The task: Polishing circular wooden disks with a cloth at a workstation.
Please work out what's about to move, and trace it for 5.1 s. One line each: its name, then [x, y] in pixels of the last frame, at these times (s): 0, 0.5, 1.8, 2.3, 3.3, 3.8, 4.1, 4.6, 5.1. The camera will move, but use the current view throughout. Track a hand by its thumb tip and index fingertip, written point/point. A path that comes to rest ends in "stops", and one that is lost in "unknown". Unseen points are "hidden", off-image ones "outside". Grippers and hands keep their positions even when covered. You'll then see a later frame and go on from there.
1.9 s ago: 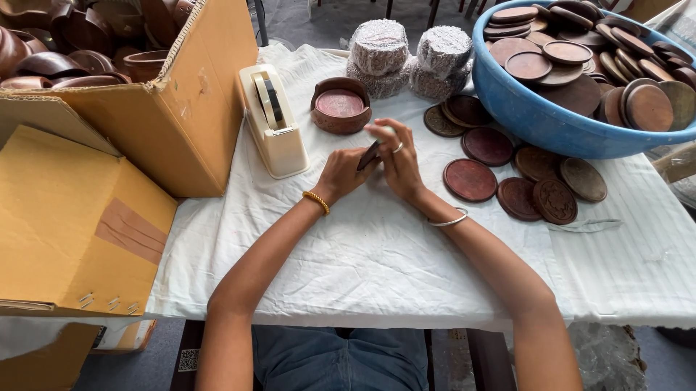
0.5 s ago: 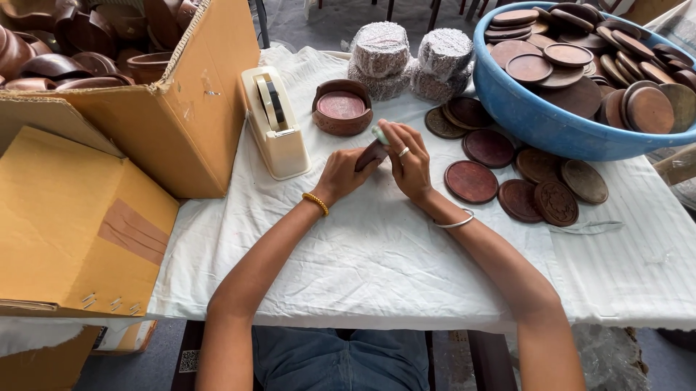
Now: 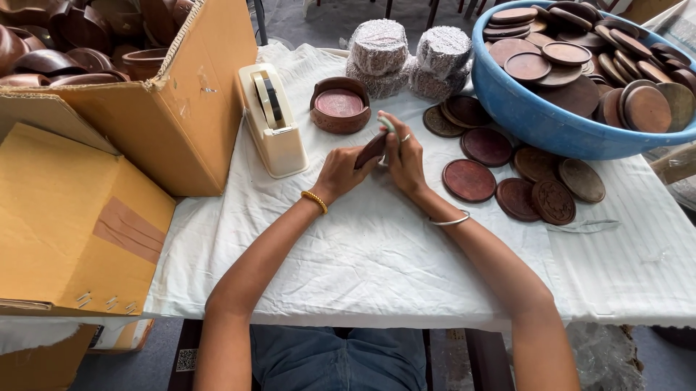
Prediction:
small pale green cloth: [386, 127] [366, 151] [394, 128] [390, 131] [384, 139] [393, 133] [382, 142] [395, 131] [372, 154]
left hand: [376, 160]/[372, 157] [369, 167]/[365, 163] [381, 169]/[371, 162] [379, 166]/[372, 162] [378, 165]/[370, 162] [380, 163]/[371, 160] [380, 174]/[374, 168] [378, 168]/[373, 164] [371, 172]/[367, 165]
right hand: [389, 132]/[382, 113] [361, 165]/[348, 145] [394, 131]/[385, 121] [388, 137]/[382, 124] [383, 142]/[378, 123] [391, 132]/[384, 119] [385, 143]/[378, 128] [390, 135]/[385, 124] [363, 162]/[364, 138]

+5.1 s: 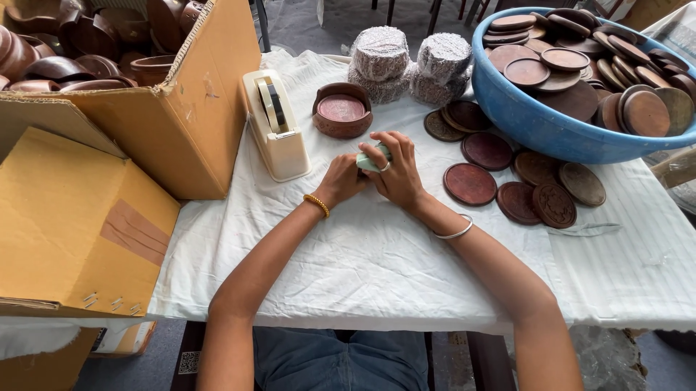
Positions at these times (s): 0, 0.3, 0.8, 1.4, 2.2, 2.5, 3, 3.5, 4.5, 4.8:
dark brown wooden disk: [369, 166] [372, 155] [365, 149] [378, 146] [372, 154] [369, 159] [369, 158] [370, 157] [370, 153] [368, 144]
small pale green cloth: [372, 157] [392, 136] [368, 152] [357, 164] [370, 131] [366, 133] [367, 131] [365, 131] [372, 129] [359, 143]
left hand: [370, 176]/[367, 169] [378, 172]/[372, 165] [380, 178]/[376, 152] [375, 182]/[375, 157] [379, 173]/[373, 148] [374, 169]/[373, 151] [372, 169]/[374, 150] [378, 171]/[373, 153] [376, 168]/[367, 140] [372, 162]/[367, 137]
right hand: [363, 166]/[363, 142] [386, 142]/[386, 120] [377, 156]/[373, 145] [366, 171]/[358, 160] [390, 154]/[370, 132] [383, 162]/[363, 136] [381, 163]/[363, 134] [379, 162]/[365, 134] [388, 154]/[374, 128] [388, 163]/[365, 138]

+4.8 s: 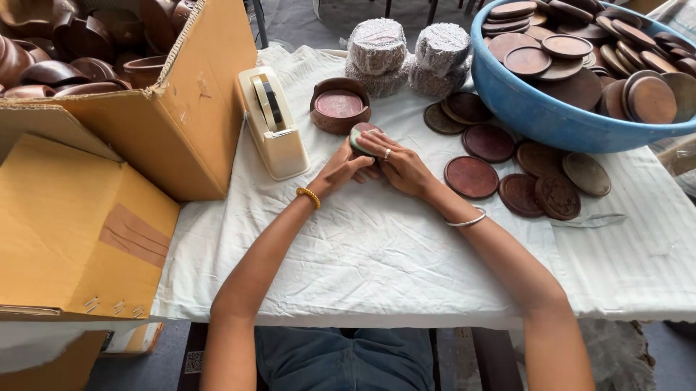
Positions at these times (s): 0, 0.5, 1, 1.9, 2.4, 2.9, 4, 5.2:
dark brown wooden disk: [367, 141] [364, 140] [363, 137] [366, 141] [363, 145] [365, 153] [370, 159] [376, 155]
small pale green cloth: [357, 140] [362, 152] [374, 142] [364, 144] [355, 137] [357, 134] [378, 144] [389, 131]
left hand: [370, 159]/[365, 133] [351, 131]/[363, 134] [351, 131]/[360, 134] [352, 130]/[361, 139] [354, 131]/[367, 138] [361, 139]/[365, 151] [378, 170]/[377, 163] [380, 168]/[373, 165]
right hand: [386, 160]/[362, 135] [370, 162]/[361, 134] [358, 183]/[360, 135] [356, 195]/[356, 142] [357, 191]/[360, 138] [358, 187]/[360, 135] [385, 156]/[358, 143] [395, 138]/[385, 120]

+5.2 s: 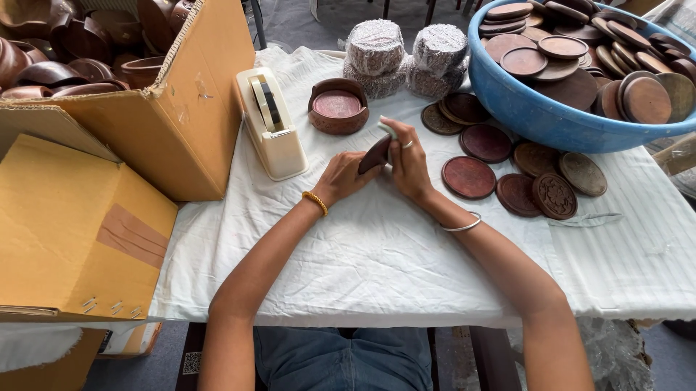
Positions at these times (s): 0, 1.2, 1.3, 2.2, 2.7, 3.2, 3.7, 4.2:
small pale green cloth: [387, 131] [395, 135] [395, 134] [368, 154] [388, 135] [370, 150] [369, 155] [390, 132]
right hand: [393, 138]/[383, 121] [397, 135]/[392, 124] [397, 142]/[392, 127] [366, 171]/[346, 156] [394, 138]/[387, 117] [370, 158]/[357, 140] [372, 162]/[351, 152] [392, 137]/[387, 121]

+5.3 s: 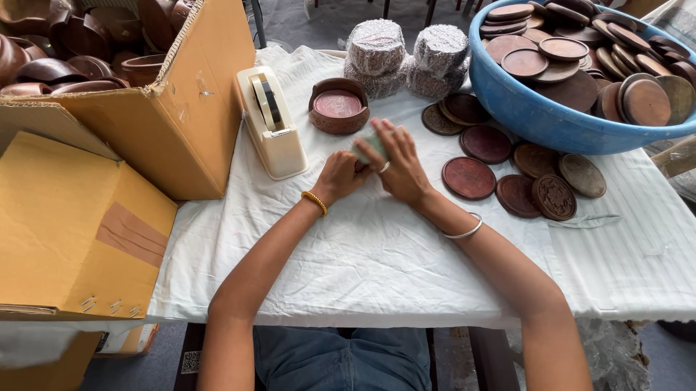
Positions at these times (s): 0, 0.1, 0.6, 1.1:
small pale green cloth: [371, 148] [364, 155] [383, 138] [383, 147]
right hand: [373, 157]/[358, 140] [373, 163]/[344, 156] [389, 139]/[380, 126] [385, 155]/[376, 139]

